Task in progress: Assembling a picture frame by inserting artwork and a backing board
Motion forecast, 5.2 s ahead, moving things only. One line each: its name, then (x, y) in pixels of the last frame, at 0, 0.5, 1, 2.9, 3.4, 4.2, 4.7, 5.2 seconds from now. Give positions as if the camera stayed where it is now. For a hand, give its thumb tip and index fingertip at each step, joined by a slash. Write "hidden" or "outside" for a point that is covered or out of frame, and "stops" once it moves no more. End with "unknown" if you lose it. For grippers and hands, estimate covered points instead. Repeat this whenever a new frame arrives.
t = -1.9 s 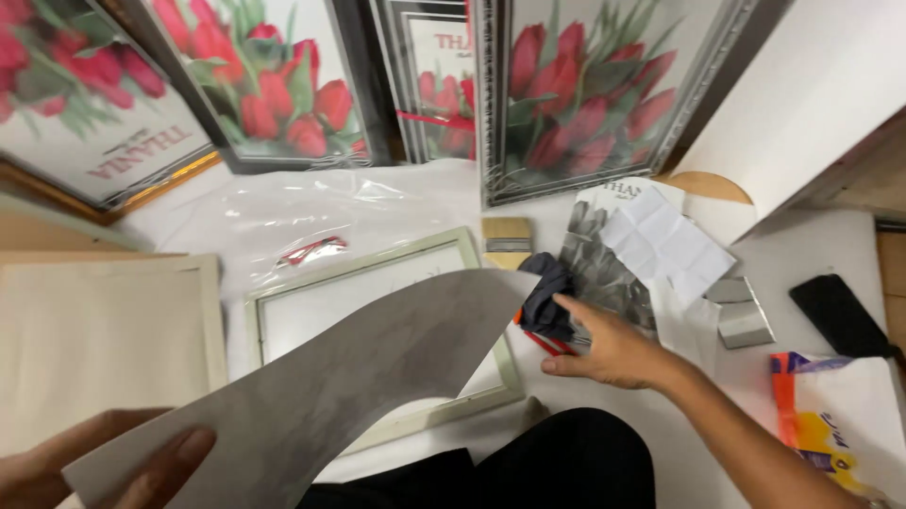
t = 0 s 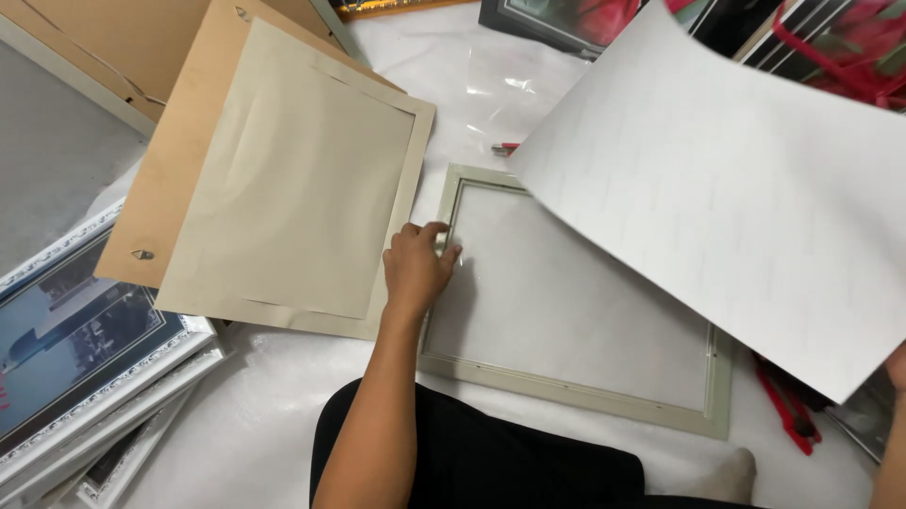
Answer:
white photo print sheet: hidden hidden (724, 251) hidden hidden (592, 292) (582, 294) (583, 295)
left hand: (455, 247)/(444, 232) (464, 233)/(412, 223) (492, 241)/(491, 231) (473, 237)/(422, 225) (406, 201)/(391, 196) (469, 243)/(456, 236) (470, 252)/(458, 225) (473, 264)/(464, 232)

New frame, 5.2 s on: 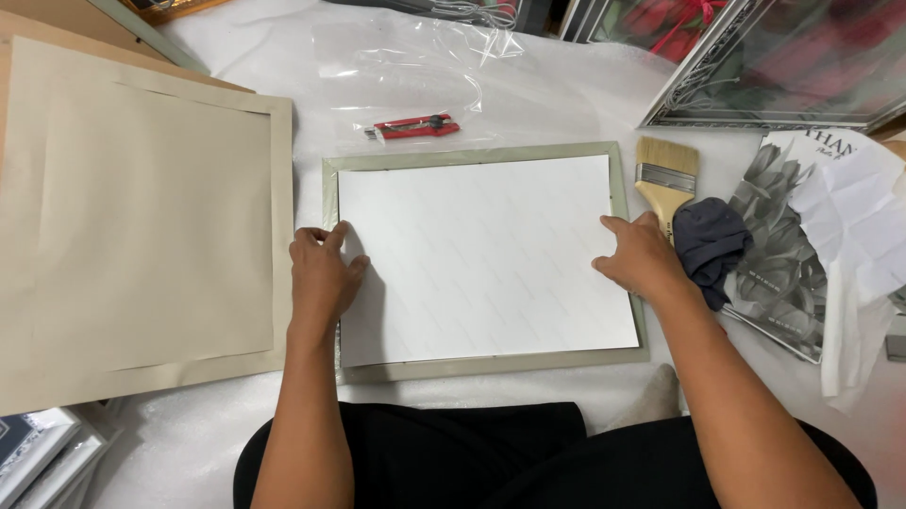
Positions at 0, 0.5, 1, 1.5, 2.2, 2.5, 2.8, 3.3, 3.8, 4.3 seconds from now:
left hand: (360, 261)/(342, 228) (403, 273)/(363, 222) (410, 275)/(363, 218) (410, 276)/(364, 218) (413, 276)/(363, 217) (414, 273)/(363, 214) (412, 273)/(360, 215) (410, 285)/(360, 214) (414, 283)/(369, 219) (357, 334)/(345, 256)
right hand: (601, 262)/(607, 221) (539, 265)/(568, 199) (547, 282)/(574, 184) (527, 254)/(547, 173) (549, 282)/(568, 187) (587, 345)/(562, 241) (579, 358)/(548, 255) (583, 347)/(548, 258) (577, 302)/(576, 202) (609, 324)/(582, 240)

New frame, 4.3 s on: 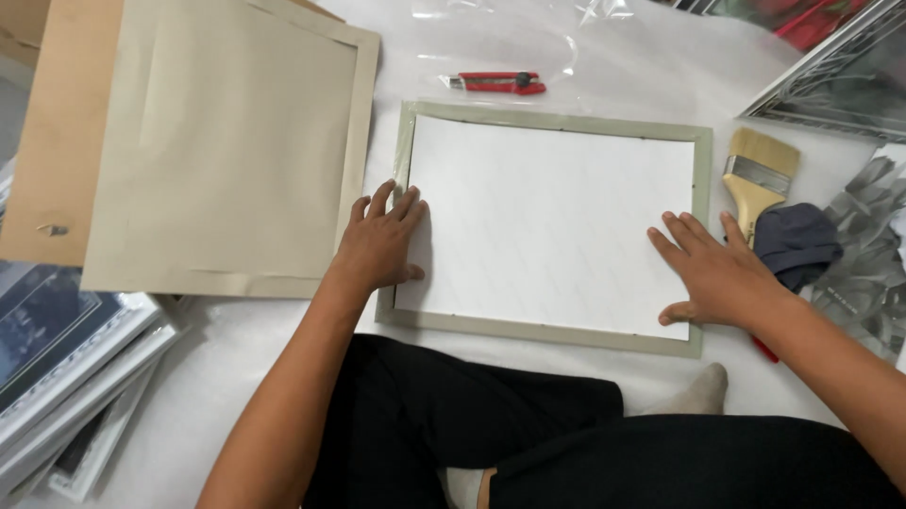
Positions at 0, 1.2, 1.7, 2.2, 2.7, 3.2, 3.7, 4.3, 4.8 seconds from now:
white photo print sheet: (546, 226) (548, 226) (547, 236) (557, 230) (565, 229) stops
clear plastic sheet: (517, 45) (517, 45) (517, 45) (517, 45) (517, 45) (527, 3) outside (555, 155) (578, 219)
left hand: (416, 279)/(420, 202) (427, 284)/(418, 222) (442, 261)/(420, 214) (467, 241)/(438, 184) (517, 202)/(500, 158) (517, 193)/(497, 152) (516, 201)/(495, 162) (502, 191)/(435, 116) (504, 220)/(533, 172)
right hand: (664, 321)/(655, 231) (673, 331)/(677, 236) (641, 300)/(668, 228) (640, 268)/(665, 214) (653, 41)/(669, 14) (638, 13)/(645, 5) (633, 9)/(635, 0) (633, 264)/(644, 256) (630, 306)/(616, 272)

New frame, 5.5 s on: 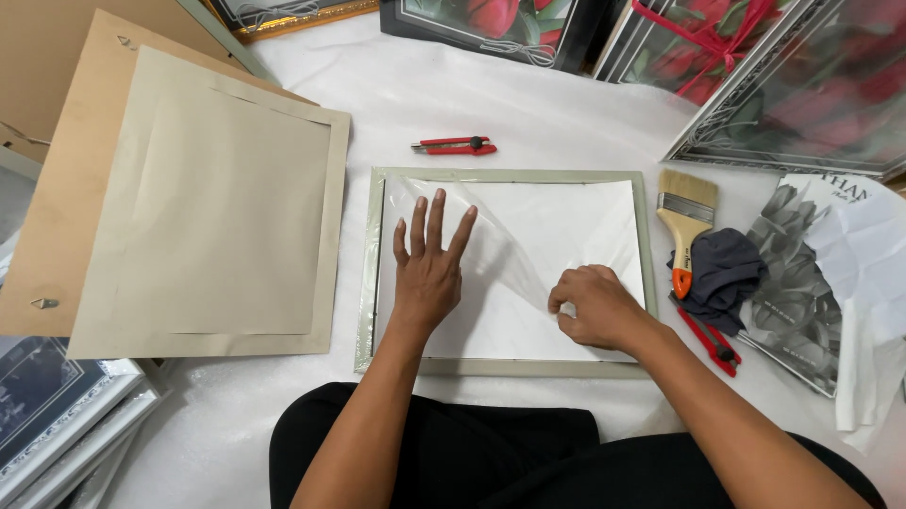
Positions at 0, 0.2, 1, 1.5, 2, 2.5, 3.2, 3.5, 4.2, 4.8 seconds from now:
clear plastic sheet: (503, 257) (499, 261) (514, 263) (514, 275) (524, 277) (521, 277) stops
left hand: (448, 268)/(471, 211) (454, 291)/(459, 236) (420, 302)/(389, 335) (439, 341)/(452, 302) (416, 290)/(382, 278) (414, 302)/(407, 304) (410, 300)/(406, 298) (407, 309)/(395, 303) (384, 329)/(365, 316) (493, 367)/(462, 297)
right hand: (562, 319)/(559, 315) (565, 327)/(561, 314) (604, 339)/(593, 323) (594, 342)/(567, 332) (624, 301)/(638, 274) (627, 300)/(647, 274) (614, 318)/(637, 305) (624, 316)/(644, 312) (636, 323)/(655, 304) (580, 332)/(588, 274)

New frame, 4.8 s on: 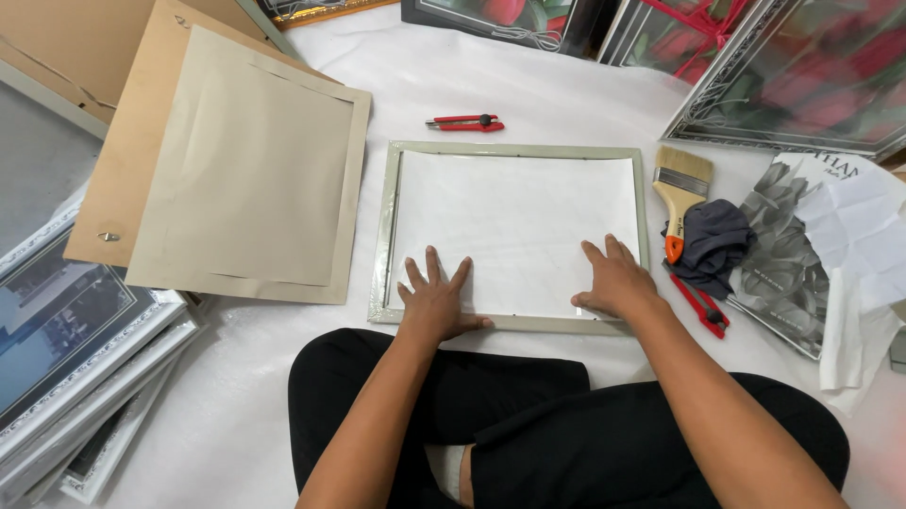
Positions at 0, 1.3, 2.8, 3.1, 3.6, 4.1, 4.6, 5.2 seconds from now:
left hand: (492, 323)/(467, 261) (473, 320)/(456, 274) (462, 306)/(420, 260) (459, 295)/(431, 263) (451, 238)/(424, 218) (454, 237)/(419, 195) (460, 238)/(424, 192) (439, 222)/(418, 186)
right hand: (577, 297)/(587, 244) (638, 285)/(637, 268) (624, 298)/(630, 253) (602, 290)/(617, 255) (576, 268)/(604, 231) (584, 276)/(608, 227) (586, 278)/(601, 221) (589, 272)/(596, 226)

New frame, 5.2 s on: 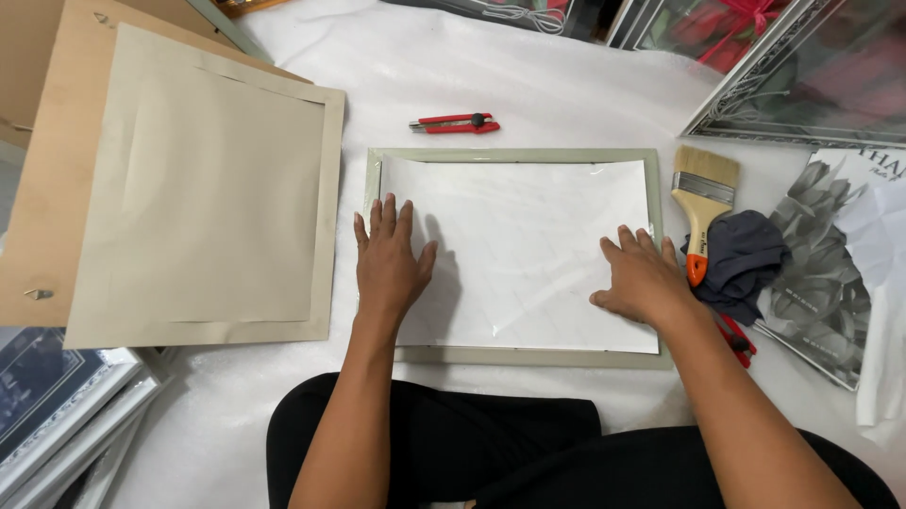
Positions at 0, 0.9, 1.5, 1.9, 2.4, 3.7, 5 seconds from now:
beige cardboard sheet: (212, 198) (220, 201) (65, 151) (346, 153) (551, 217) (530, 244) (682, 114)
left hand: (429, 245)/(403, 204) (166, 308)/(168, 312) outside (89, 230)/(93, 188) (395, 187)/(381, 176) (371, 237)/(362, 233) (626, 380)/(594, 305)
right hand: (596, 296)/(604, 242) (582, 284)/(594, 238) (598, 248)/(633, 187) (699, 243)/(683, 161) (688, 253)/(696, 232) (643, 281)/(647, 270) (779, 214)/(768, 187)

